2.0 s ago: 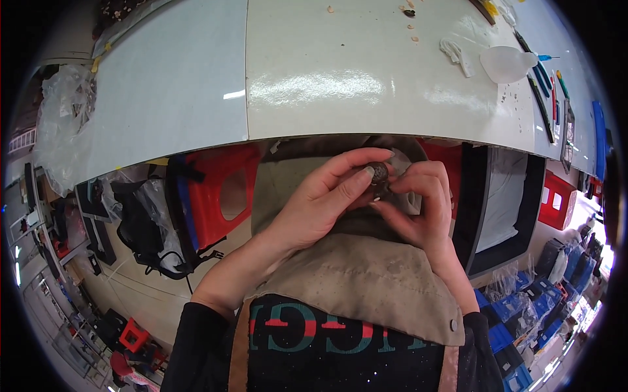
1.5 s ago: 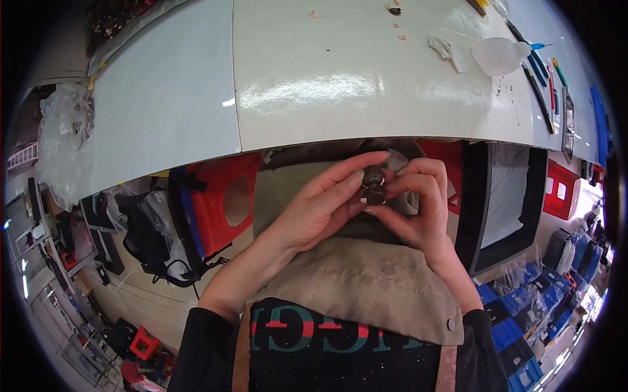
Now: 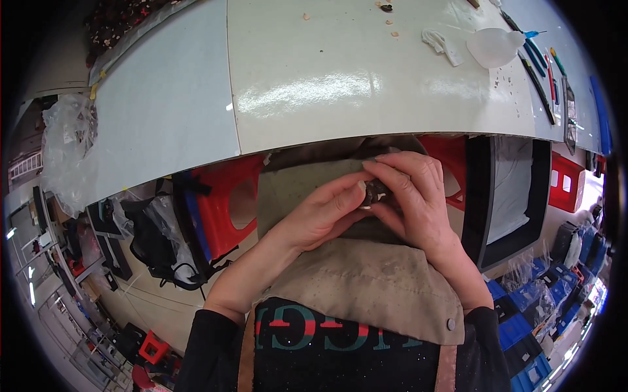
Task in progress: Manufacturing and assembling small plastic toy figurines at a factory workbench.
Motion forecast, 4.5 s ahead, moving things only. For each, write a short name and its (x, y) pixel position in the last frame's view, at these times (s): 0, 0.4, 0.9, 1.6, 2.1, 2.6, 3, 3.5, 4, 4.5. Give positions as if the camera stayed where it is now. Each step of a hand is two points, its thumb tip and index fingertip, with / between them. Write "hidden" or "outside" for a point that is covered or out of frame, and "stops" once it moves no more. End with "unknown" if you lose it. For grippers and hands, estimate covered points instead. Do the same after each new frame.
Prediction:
small brown doll figurine with red bow: (372, 193) (376, 193) (368, 192) (358, 192) (368, 195) (368, 199) stops
white glue bottle with blue tip: (493, 47) (493, 47) (493, 47) (532, 94) (479, 216) (457, 213) (458, 214) (461, 220) (464, 219) (450, 224)
left hand: (354, 184)/(384, 176) (362, 181)/(388, 184) (361, 192)/(385, 173) (352, 211)/(370, 159) (359, 213)/(382, 172) (357, 215)/(385, 175) (360, 214)/(389, 179) (359, 210)/(394, 185) (364, 219)/(389, 180) (375, 229)/(382, 177)
right hand: (374, 205)/(375, 166) (373, 207)/(378, 173) (432, 199)/(446, 165) (517, 94)/(516, 77) (463, 256)/(484, 199) (442, 243)/(464, 200) (441, 242)/(466, 201) (449, 249)/(475, 203) (443, 251)/(474, 207) (428, 248)/(463, 215)

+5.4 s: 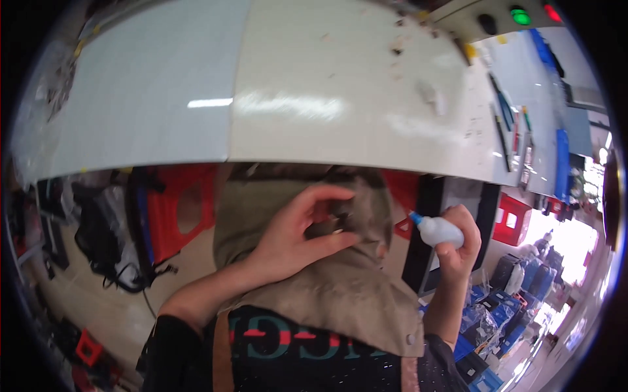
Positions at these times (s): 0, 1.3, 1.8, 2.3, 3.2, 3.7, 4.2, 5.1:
small brown doll figurine with red bow: (332, 220) (345, 231) (326, 228) (321, 135) (329, 130) (331, 130) (331, 129) (338, 134)
white glue bottle with blue tip: (441, 232) (478, 86) stops
left hand: (345, 243)/(347, 193) (336, 229)/(353, 213) (322, 219)/(339, 204) (309, 107)/(338, 119) (311, 91)/(348, 114) (304, 91)/(345, 116) (305, 92)/(349, 123) (309, 98)/(347, 121)
right hand: (428, 253)/(439, 224) (343, 241)/(348, 207) (320, 230)/(330, 200) (303, 157)/(334, 109) (310, 147)/(340, 112) (312, 147)/(342, 112) (310, 147)/(341, 114) (308, 149)/(336, 108)

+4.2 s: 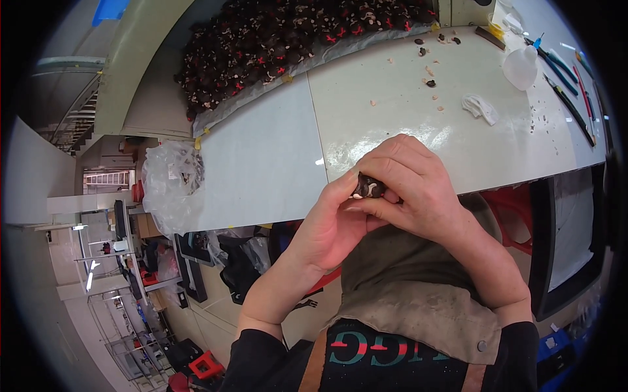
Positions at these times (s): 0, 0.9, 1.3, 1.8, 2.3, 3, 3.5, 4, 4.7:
small brown doll figurine with red bow: (369, 186) (350, 196) (354, 193) (358, 194) (344, 189) (340, 195) (397, 251) (401, 250) (406, 242)
left hand: (342, 167)/(385, 176) (346, 170)/(384, 174) (335, 177)/(375, 182) (346, 177)/(383, 183) (348, 169)/(380, 176) (347, 174)/(378, 185) (411, 264)/(413, 232) (418, 260)/(411, 231) (421, 252)/(410, 226)
right hand: (359, 202)/(369, 175) (363, 202)/(366, 170) (361, 192)/(362, 167) (357, 196)/(359, 172) (356, 192)/(352, 166) (359, 196)/(352, 171) (403, 262)/(416, 231) (406, 258)/(422, 237) (419, 252)/(426, 229)

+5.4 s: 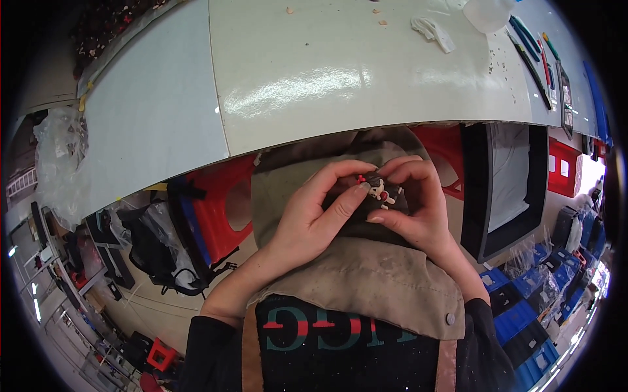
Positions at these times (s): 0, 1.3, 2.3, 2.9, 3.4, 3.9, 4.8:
small brown doll figurine with red bow: (379, 190) (386, 185) (522, 179) stops
small brown doll figurine with red bow: hidden hidden hidden hidden (390, 192) (374, 196) (369, 193)
right hand: (370, 223)/(392, 177) (391, 200)/(408, 168) (457, 174)/(457, 166) (409, 222)/(408, 202) (405, 228)/(427, 182) (384, 219)/(396, 191) (375, 217)/(389, 193)

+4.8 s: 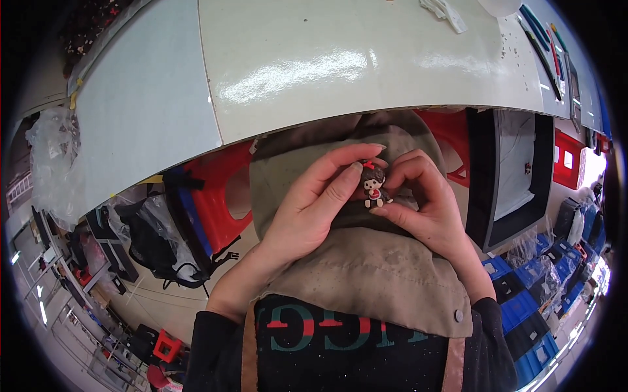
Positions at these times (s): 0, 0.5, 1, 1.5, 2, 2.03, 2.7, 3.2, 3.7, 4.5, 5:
small brown doll figurine with red bow: (372, 184) (369, 184) (368, 183) (369, 182) (367, 180) (368, 179) (360, 178) (359, 174) (362, 184) (360, 178) (360, 175)
left hand: (354, 170)/(374, 149) (350, 164)/(371, 149) (352, 167)/(369, 152) (356, 161)/(364, 131) (337, 159)/(362, 129) (343, 163)/(363, 130) (336, 159)/(368, 135) unknown
right hand: (378, 210)/(394, 184) (374, 208)/(392, 181) (372, 207)/(389, 163) (362, 209)/(371, 152) (357, 207)/(366, 156) (358, 207)/(366, 155) (369, 194)/(367, 157) (363, 188)/(367, 156) (370, 199)/(363, 156) (362, 196)/(367, 161) (367, 190)/(370, 160)

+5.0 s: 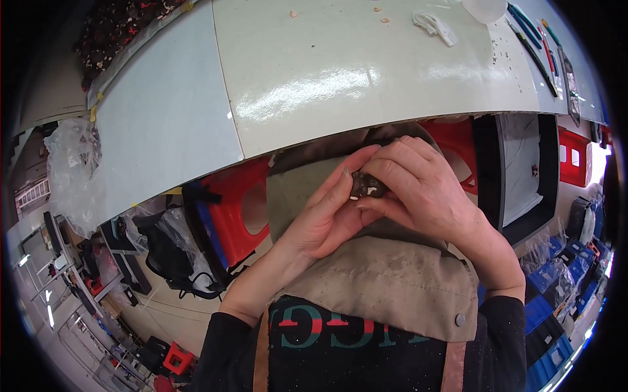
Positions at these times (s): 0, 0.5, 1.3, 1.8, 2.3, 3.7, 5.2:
small brown doll figurine with red bow: (366, 185) (378, 182) (381, 186) (387, 189) (390, 196) (374, 206) (368, 197)
left hand: (343, 167)/(375, 148) (377, 198)/(381, 149) (374, 198)/(370, 156) (374, 194)/(382, 171) (378, 198)/(386, 177) (371, 186)/(390, 184) (360, 171)/(387, 161)
right hand: (373, 199)/(374, 170) (397, 194)/(406, 168) (396, 207)/(395, 180) (388, 204)/(399, 181) (389, 208)/(405, 190) (382, 220)/(382, 205) (376, 193)/(379, 193)

